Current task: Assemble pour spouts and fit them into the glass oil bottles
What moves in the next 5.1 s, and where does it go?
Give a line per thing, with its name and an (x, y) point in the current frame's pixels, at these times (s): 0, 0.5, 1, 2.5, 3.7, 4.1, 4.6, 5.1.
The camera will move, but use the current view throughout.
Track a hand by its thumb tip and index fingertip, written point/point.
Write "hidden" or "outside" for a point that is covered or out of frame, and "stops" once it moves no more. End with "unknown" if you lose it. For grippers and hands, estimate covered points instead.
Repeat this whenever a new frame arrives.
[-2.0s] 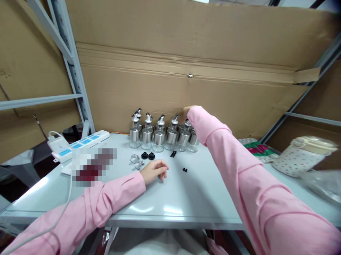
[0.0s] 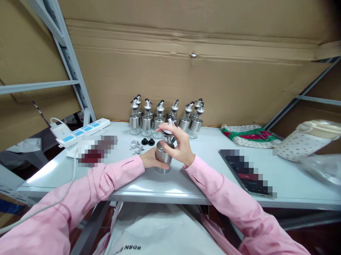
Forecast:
glass oil bottle with steel sleeve: (164, 155) (164, 155) (179, 130) hidden hidden hidden hidden hidden
assembled silver and black pour spout: (169, 130) (167, 131) (201, 106) (189, 103) stops
silver spout cover: (139, 149) (139, 149) (139, 149) (139, 149) hidden (157, 144) (160, 144) (165, 143)
right hand: (162, 142)/(158, 131) (160, 150)/(159, 130) (176, 124)/(207, 98) (184, 131)/(183, 127) (160, 142)/(152, 138) (160, 144)/(158, 144) (160, 143)/(163, 147) (165, 139)/(168, 144)

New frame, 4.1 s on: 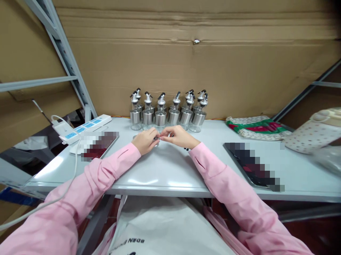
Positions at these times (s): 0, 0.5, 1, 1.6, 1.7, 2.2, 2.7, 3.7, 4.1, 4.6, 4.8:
silver spout cover: (158, 138) (162, 139) (167, 137) (167, 141) stops
small black spout tip: (188, 149) (188, 149) (188, 149) (188, 149) (188, 149) (187, 149) (186, 148) (173, 136) stops
left hand: (158, 140)/(158, 139) (164, 144)/(162, 138) (166, 149)/(170, 141) (167, 151)/(171, 144) (167, 151)/(171, 144) (167, 152)/(171, 145) (167, 152)/(171, 145) (166, 151)/(172, 145) (165, 150)/(172, 145) stops
right hand: (161, 138)/(160, 138) (161, 137)/(164, 142) (166, 134)/(170, 138) (191, 150)/(188, 148) (191, 150)/(188, 148) (190, 149)/(188, 149) (187, 149)/(188, 148) (176, 140)/(177, 136) (174, 142)/(175, 137) (174, 137)/(173, 135) (175, 136)/(167, 135)

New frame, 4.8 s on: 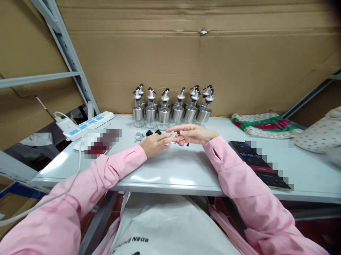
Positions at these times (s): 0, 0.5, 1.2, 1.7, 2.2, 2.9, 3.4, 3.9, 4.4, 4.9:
silver spout cover: (174, 137) (173, 136) (182, 120) (179, 125) (175, 132) (175, 136) (172, 138) (171, 141) (170, 141) (167, 137)
black round spout stopper: (149, 133) (149, 133) (149, 133) (155, 130) (170, 135) (169, 138) (168, 139) (169, 145) (169, 146) (167, 141)
left hand: (169, 146)/(175, 140) (170, 146)/(176, 138) (151, 132)/(152, 127) (155, 132)/(155, 130) (168, 140)/(165, 137) (167, 143)/(165, 141) (167, 145)/(164, 142) (170, 153)/(172, 139) (172, 152)/(173, 143) (172, 144)/(169, 140)
right hand: (180, 134)/(171, 132) (178, 133)/(171, 132) (185, 121)/(181, 119) (183, 125)/(180, 122) (181, 130)/(177, 129) (181, 135)/(175, 133) (180, 136)/(173, 135) (175, 138)/(168, 136) (171, 137)/(166, 136) (170, 137)/(164, 132)

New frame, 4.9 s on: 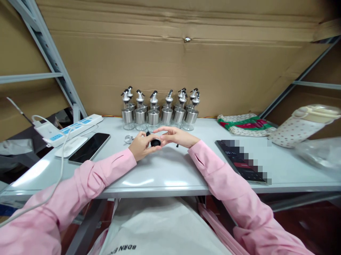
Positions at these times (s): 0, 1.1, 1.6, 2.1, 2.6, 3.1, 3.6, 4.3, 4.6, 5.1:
silver spout cover: (157, 140) (155, 140) (154, 140) (154, 141) (154, 142) (155, 132) (154, 136) (157, 142) stops
left hand: (161, 147)/(159, 142) (155, 147)/(156, 142) (154, 149)/(154, 144) (153, 150)/(155, 145) (153, 150)/(155, 146) (155, 141)/(155, 132) (152, 145)/(156, 137) (156, 150)/(159, 143) stops
right hand: (159, 139)/(153, 134) (159, 147)/(152, 138) (157, 148)/(154, 141) (157, 149)/(154, 141) (157, 150)/(157, 141) (158, 143)/(160, 134) (158, 135)/(159, 136) (157, 135)/(159, 137) (157, 135)/(159, 136) (175, 135)/(172, 135)

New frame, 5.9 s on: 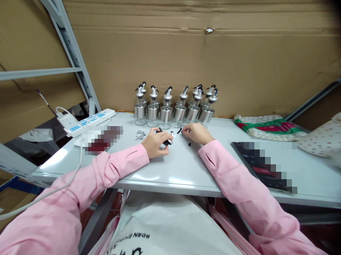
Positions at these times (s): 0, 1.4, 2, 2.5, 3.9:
black spout flip lever: (183, 132) (183, 134) (184, 135) (183, 134) (175, 129)
left hand: (166, 147)/(171, 142) (171, 154)/(172, 148) (169, 152)/(172, 147) (170, 153)/(173, 147) (172, 146)/(175, 141)

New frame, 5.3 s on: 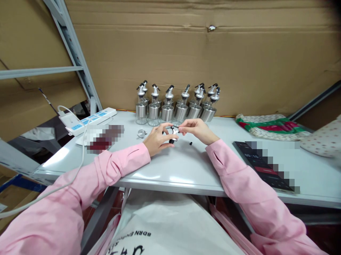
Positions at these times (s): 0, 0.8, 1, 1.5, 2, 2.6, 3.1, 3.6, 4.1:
silver spout cover: (174, 135) (173, 133) (173, 133) (176, 141) (177, 143) (178, 141) (178, 142) (179, 136) (185, 122)
small black spout tip: (173, 127) (172, 126) (172, 126) (176, 132) (176, 135) (177, 134) hidden hidden hidden
black round spout stopper: (172, 141) (171, 139) (170, 138) (173, 148) (174, 151) (174, 149) (175, 151) (174, 143) (185, 128)
black spout flip lever: (176, 127) (175, 126) (175, 127) (180, 135) (180, 138) (181, 135) (182, 137) (181, 130) (185, 116)
left hand: (175, 146)/(177, 138) (174, 144)/(176, 136) (174, 143)/(176, 135) (177, 152)/(179, 142) (175, 155)/(179, 146) (175, 153)/(180, 143) (176, 156)/(180, 147) (174, 146)/(179, 138) (161, 135)/(164, 121)
right hand: (178, 130)/(180, 131) (178, 130)/(181, 130) (177, 132)/(181, 131) (183, 137)/(174, 136) (183, 142)/(174, 139) (185, 140)/(175, 138) (187, 144)/(175, 142) (184, 136)/(176, 133) (187, 116)/(183, 119)

